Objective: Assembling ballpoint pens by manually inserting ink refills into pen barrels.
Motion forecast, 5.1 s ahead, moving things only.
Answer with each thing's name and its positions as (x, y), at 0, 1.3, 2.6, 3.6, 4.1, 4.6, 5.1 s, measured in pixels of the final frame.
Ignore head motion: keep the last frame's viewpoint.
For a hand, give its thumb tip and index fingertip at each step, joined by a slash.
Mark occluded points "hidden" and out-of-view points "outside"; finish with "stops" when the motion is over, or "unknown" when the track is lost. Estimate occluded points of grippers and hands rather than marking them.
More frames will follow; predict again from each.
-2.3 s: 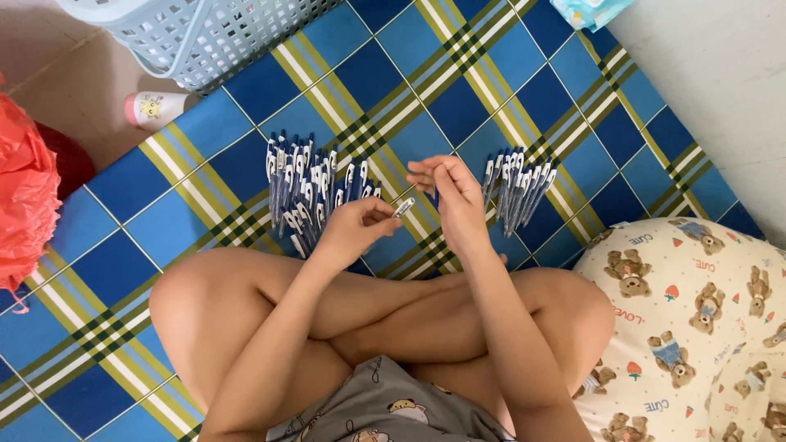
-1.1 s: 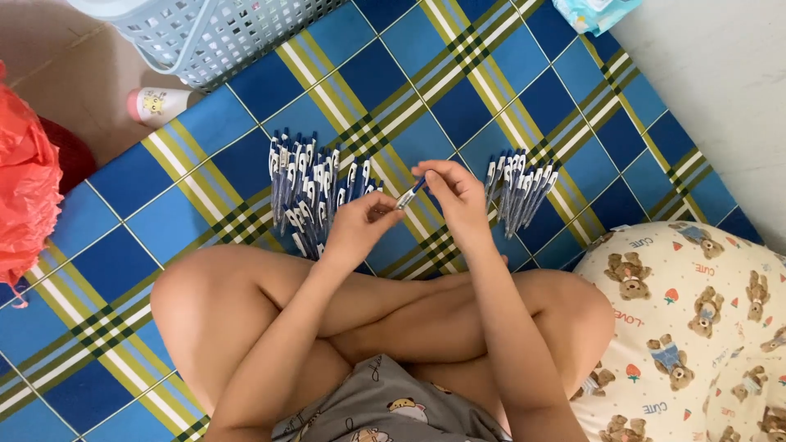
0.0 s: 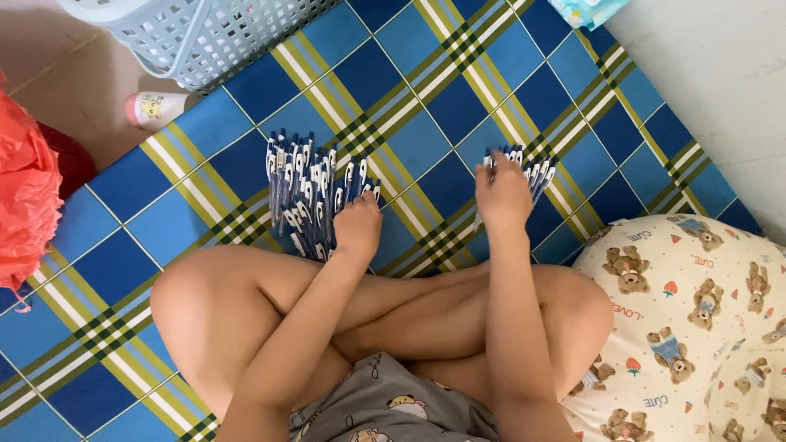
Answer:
clear pen with white clip: (375, 194) (401, 203) (348, 168) (380, 202) (384, 201) (399, 209) (388, 204)
blue-tipped ink refill: hidden hidden (396, 173) (423, 175) hidden hidden hidden
left hand: (378, 214)/(365, 207) (396, 216)/(403, 211) (335, 174)/(341, 166) (378, 216)/(380, 199) (381, 218)/(382, 201) (393, 223)/(396, 209) (384, 218)/(389, 204)
right hand: (479, 166)/(492, 155) (436, 159)/(428, 164) (420, 177)/(415, 168) (445, 152)/(434, 176) (403, 184)/(402, 178) (428, 167)/(408, 171) (412, 177)/(404, 178)

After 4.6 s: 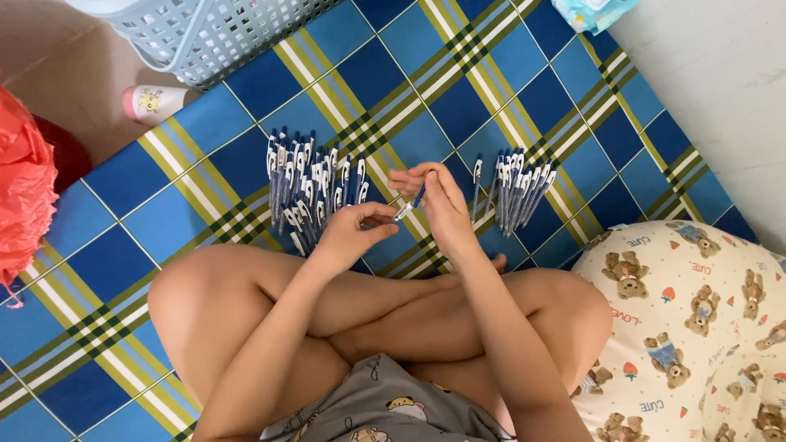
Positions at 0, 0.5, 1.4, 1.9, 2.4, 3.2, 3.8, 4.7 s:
clear pen with white clip: (402, 212) (390, 208) (391, 221) (498, 183) (494, 192) stops
clear pen with white clip: (362, 193) (362, 193) (362, 193) (363, 191) (406, 200) (406, 192) (392, 184) (375, 223)
blue-tipped ink refill: hidden hidden hidden hidden hidden hidden (412, 192) (430, 189)
left hand: (394, 226)/(398, 212) (385, 221)/(390, 207) (398, 223)/(392, 213) (365, 207)/(353, 205) (404, 213)/(394, 206) (395, 203)/(397, 189) (370, 174)/(377, 173) (370, 215)/(383, 216)
right hand: (432, 171)/(411, 174) (415, 180)/(407, 181) (392, 210)/(399, 212) (481, 172)/(496, 169) (410, 180)/(411, 183) (442, 162)/(431, 163) (408, 179)/(395, 180) (433, 158)/(429, 178)

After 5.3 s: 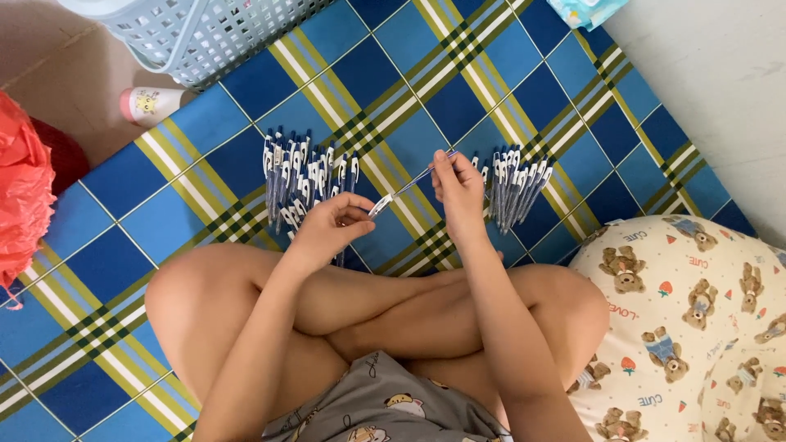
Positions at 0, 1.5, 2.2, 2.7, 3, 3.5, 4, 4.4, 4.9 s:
clear pen with white clip: (378, 207) (383, 207) (453, 194) (476, 177) stops
clear pen with white clip: (354, 174) (354, 174) (356, 169) (387, 172) (391, 192) (395, 194) (382, 186) (383, 190) (365, 175)
left hand: (373, 228)/(374, 207) (377, 224)/(380, 209) (362, 187)/(353, 180) (389, 188)/(382, 181) (390, 207)/(383, 199) (383, 211)/(392, 208) (381, 199)/(383, 186) (366, 180)/(370, 184) (355, 179)/(358, 171)
right hand: (441, 152)/(429, 170) (397, 185)/(405, 196) (443, 181)/(452, 185) (418, 166)/(425, 165) (400, 174)/(400, 176) (416, 166)/(413, 170) (452, 153)/(433, 154) (401, 175)/(383, 179) (413, 178)/(408, 169)

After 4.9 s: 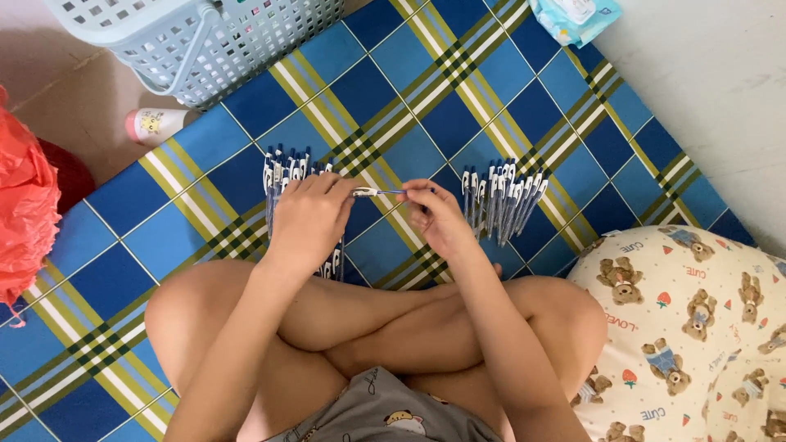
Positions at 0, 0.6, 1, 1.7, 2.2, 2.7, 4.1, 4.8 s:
clear pen with white clip: (361, 192) (354, 219) (364, 222) (375, 214) (379, 210) (380, 210) (430, 189) (462, 194)
clear pen with white clip: (333, 187) (333, 187) (333, 187) (333, 187) (333, 187) (333, 187) (333, 187) (382, 207)
blue-tipped ink refill: (395, 192) (417, 188) (423, 187) (416, 187) (414, 188) (409, 191) hidden hidden
left hand: (352, 195)/(355, 187) (356, 212)/(364, 198) (363, 207)/(377, 198) (373, 225)/(374, 207) (375, 225)/(376, 206) (375, 225)/(378, 208) (348, 214)/(342, 209) (383, 219)/(373, 216)
right hand: (409, 193)/(404, 184) (430, 178)/(425, 169) (431, 177)/(420, 171) (434, 174)/(441, 163) (424, 177)/(439, 162) (439, 177)/(415, 172) (421, 184)/(426, 179) (392, 195)/(390, 191)

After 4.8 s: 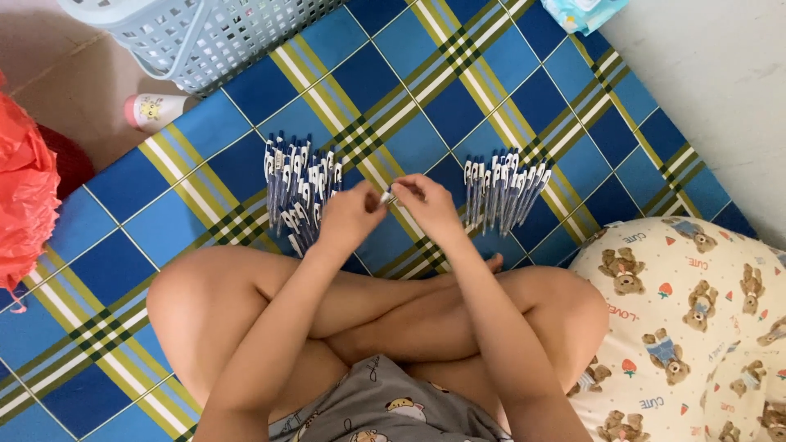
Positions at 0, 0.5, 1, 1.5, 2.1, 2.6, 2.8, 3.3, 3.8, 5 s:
clear pen with white clip: (386, 196) (396, 194) (400, 195) (400, 194) (396, 198) (376, 177) (362, 178) (373, 191) (384, 197) (392, 210)
blue-tipped ink refill: hidden hidden hidden hidden hidden (398, 178) (411, 166) (420, 180) (422, 174) (410, 185)
left hand: (386, 209)/(377, 206) (393, 197)/(403, 190) (400, 205)/(406, 200) (397, 199)/(406, 199) (379, 191)/(385, 186) (359, 173)/(365, 168) (358, 179)/(362, 169) (362, 191)/(374, 175) (370, 201)/(381, 194) (389, 215)/(400, 212)
right hand: (396, 185)/(394, 181) (410, 175)/(403, 178) (420, 169)/(410, 171) (436, 157)/(420, 158) (404, 174)/(390, 187) (413, 176)/(410, 173) (427, 166)/(423, 159) (427, 168)/(420, 160) (440, 158)/(446, 146) (422, 169)/(407, 165)

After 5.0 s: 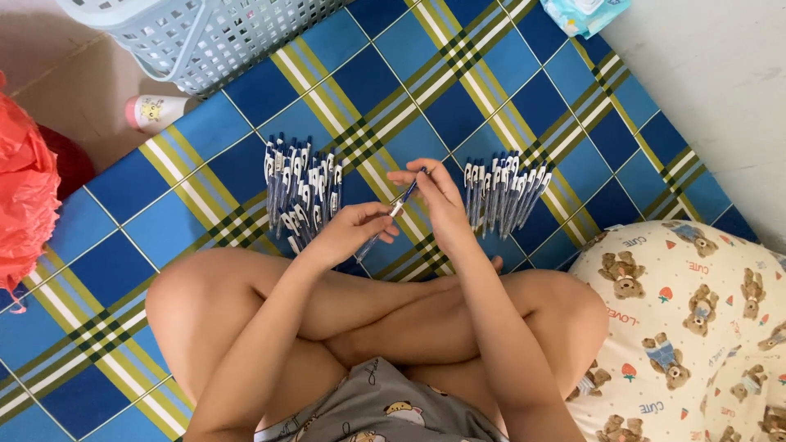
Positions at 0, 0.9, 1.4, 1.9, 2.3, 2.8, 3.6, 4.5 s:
clear pen with white clip: (392, 215) (382, 214) (441, 191) (470, 189) stops
clear pen with white clip: hidden hidden hidden hidden (381, 209) (393, 200) (384, 197) (359, 219)
left hand: (389, 218)/(400, 215) (385, 224)/(387, 211) (344, 241)/(343, 241) (349, 237)/(344, 244) (386, 211)/(379, 210) (392, 205)/(394, 197) (375, 190)/(380, 188) (365, 200)/(384, 201)
right hand: (422, 173)/(407, 168) (391, 192)/(402, 221) (432, 179)/(439, 171) (419, 188)/(429, 175) (390, 198)/(387, 199) (417, 172)/(410, 173) (396, 188)/(377, 186) (424, 167)/(417, 177)

